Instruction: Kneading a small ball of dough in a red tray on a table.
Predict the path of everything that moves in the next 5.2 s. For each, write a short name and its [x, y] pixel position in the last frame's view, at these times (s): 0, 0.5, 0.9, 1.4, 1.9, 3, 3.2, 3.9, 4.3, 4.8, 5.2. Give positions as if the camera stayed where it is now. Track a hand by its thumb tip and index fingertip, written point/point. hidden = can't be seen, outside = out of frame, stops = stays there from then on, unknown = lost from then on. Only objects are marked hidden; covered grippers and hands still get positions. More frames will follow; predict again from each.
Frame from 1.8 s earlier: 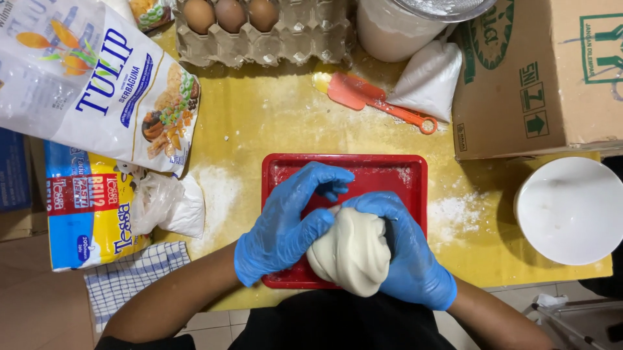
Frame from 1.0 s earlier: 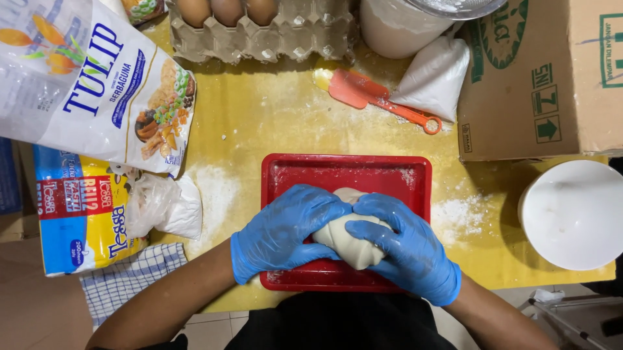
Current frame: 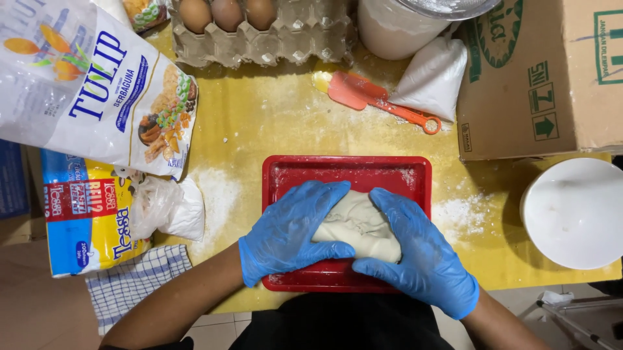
ball of white dough: [358, 227] [356, 231] [349, 236] [354, 233] [354, 228] [357, 220] [357, 216] [384, 304] [386, 305] [360, 288] [351, 252]
left hand: [348, 254]/[342, 186] [349, 257]/[342, 207] [345, 231]/[329, 221] [358, 277]/[350, 209] [357, 245]/[348, 209] [360, 239]/[338, 210] [357, 242]/[342, 203] outside/[376, 267] [403, 327]/[384, 256] [354, 275]/[390, 232] [338, 307]/[361, 200]
right hand: [359, 266]/[380, 192] [355, 252]/[360, 211] [352, 225]/[357, 202] [358, 262]/[357, 214] [349, 246]/[365, 202] [355, 237]/[358, 190] [353, 243]/[352, 201] [437, 250]/[385, 224] [415, 243]/[400, 221] [397, 328]/[357, 219] [359, 268]/[368, 250]

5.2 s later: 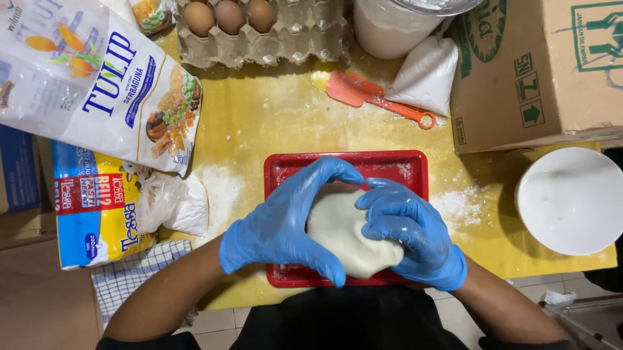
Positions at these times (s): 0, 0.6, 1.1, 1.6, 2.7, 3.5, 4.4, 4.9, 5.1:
ball of white dough: [350, 231] [351, 221] [354, 222] [354, 223] [353, 232] [351, 221] [354, 224] [353, 214] [357, 216]
left hand: [339, 278]/[359, 182] [345, 229]/[347, 216] [339, 242]/[343, 226] [333, 278]/[340, 214] [350, 233]/[336, 215] [348, 248]/[340, 202] [354, 246]/[349, 199] [341, 207]/[336, 208] [361, 218]/[334, 213]
right hand: [359, 249]/[367, 229] [354, 247]/[353, 220] [364, 243]/[368, 225] [365, 277]/[371, 200] [350, 242]/[348, 217] [350, 243]/[352, 187] [363, 254]/[358, 195] [350, 235]/[352, 191] [357, 224]/[356, 201]

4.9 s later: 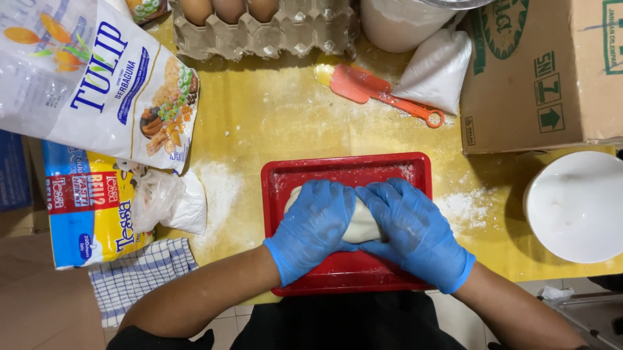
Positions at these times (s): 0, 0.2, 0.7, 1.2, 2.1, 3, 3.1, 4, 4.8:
ball of white dough: [356, 218] [360, 221] [367, 270] [369, 244] [359, 233] [355, 234] [356, 233] [355, 223] [361, 217]
left hand: [344, 209]/[338, 210] [364, 223]/[336, 216] [357, 285]/[339, 245] [350, 290]/[353, 200] [335, 219]/[338, 223] [342, 253]/[321, 226] [347, 278]/[331, 221] [346, 229]/[338, 208] [364, 246]/[343, 200]
right hand: [352, 240]/[355, 195] [360, 228]/[359, 205] [401, 293]/[364, 191] [362, 275]/[375, 217] [360, 235]/[358, 221] [360, 269]/[371, 225] [363, 278]/[372, 209] [355, 227]/[359, 197] [363, 244]/[361, 196]

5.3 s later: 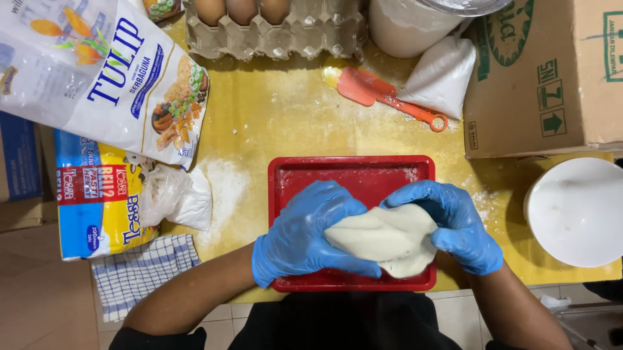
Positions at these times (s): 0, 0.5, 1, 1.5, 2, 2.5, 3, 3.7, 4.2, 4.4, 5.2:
ball of white dough: [386, 238] [405, 303] [377, 248] [356, 241] [356, 235] [358, 233] [366, 234] [362, 225] [363, 229] [360, 225] [358, 232]
left hand: [376, 270]/[361, 222] [364, 245]/[367, 215] [353, 270]/[365, 212] [355, 278]/[352, 197] [349, 264]/[351, 210] [337, 242]/[339, 212] [357, 279]/[360, 209] [355, 231]/[362, 201] [336, 273]/[359, 198] [337, 248]/[355, 192] [336, 250]/[345, 202]
right hand: [432, 246]/[391, 202] [428, 230]/[391, 220] [407, 218]/[380, 215] [354, 283]/[358, 203] [355, 249]/[361, 202] [372, 237]/[372, 209] [366, 256]/[368, 210] [361, 229]/[369, 205] [378, 263]/[373, 206] [379, 253]/[373, 201] [382, 252]/[381, 204]

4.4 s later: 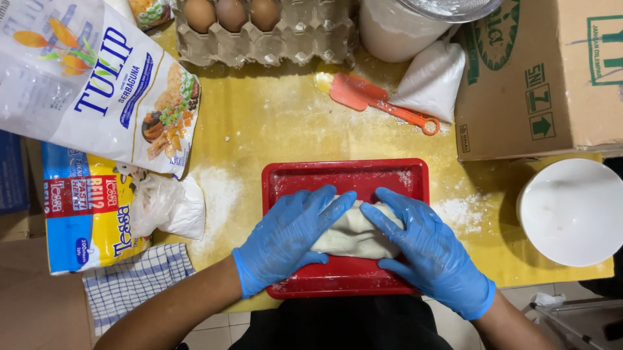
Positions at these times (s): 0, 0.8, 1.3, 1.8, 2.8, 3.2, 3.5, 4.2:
ball of white dough: [354, 231] [353, 239] [355, 234] [359, 224] [350, 233] [352, 233] [361, 225] [389, 302]
left hand: [332, 254]/[349, 198] [331, 257]/[340, 208] [339, 265]/[337, 200] [356, 260]/[344, 196] [345, 236]/[338, 208] [357, 281]/[345, 200] [356, 254]/[346, 210] outside/[379, 224]
right hand: [374, 259]/[367, 207] [377, 258]/[375, 210] [370, 265]/[373, 213] [369, 266]/[376, 198] [350, 257]/[358, 204] [353, 260]/[355, 200] [360, 259]/[364, 198] [434, 278]/[383, 224]

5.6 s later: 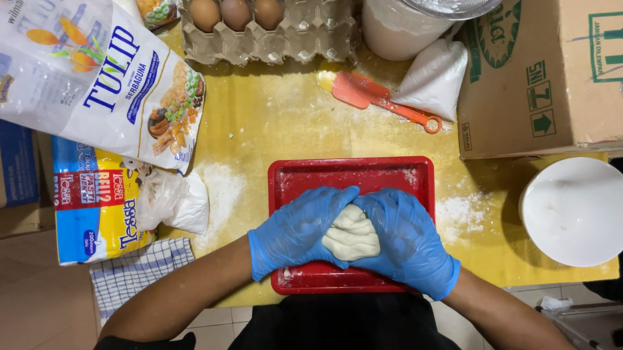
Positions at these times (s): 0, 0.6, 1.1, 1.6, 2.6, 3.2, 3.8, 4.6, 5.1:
ball of white dough: [351, 233] [354, 232] [357, 231] [358, 225] [357, 228] [351, 233] [356, 234] [351, 225] [366, 227]
left hand: [349, 233]/[356, 194] [333, 234]/[339, 212] [339, 254]/[341, 209] [342, 234]/[350, 201] [323, 238]/[324, 194] [358, 282]/[344, 202] [354, 243]/[338, 224] [362, 267]/[347, 197] [358, 257]/[345, 212]
right hand: [340, 236]/[359, 230] [369, 228]/[374, 226] [380, 261]/[384, 202] [378, 225]/[369, 200] [390, 240]/[390, 198] [350, 267]/[359, 198] [351, 254]/[363, 219] [356, 253]/[354, 196] [372, 257]/[364, 200]

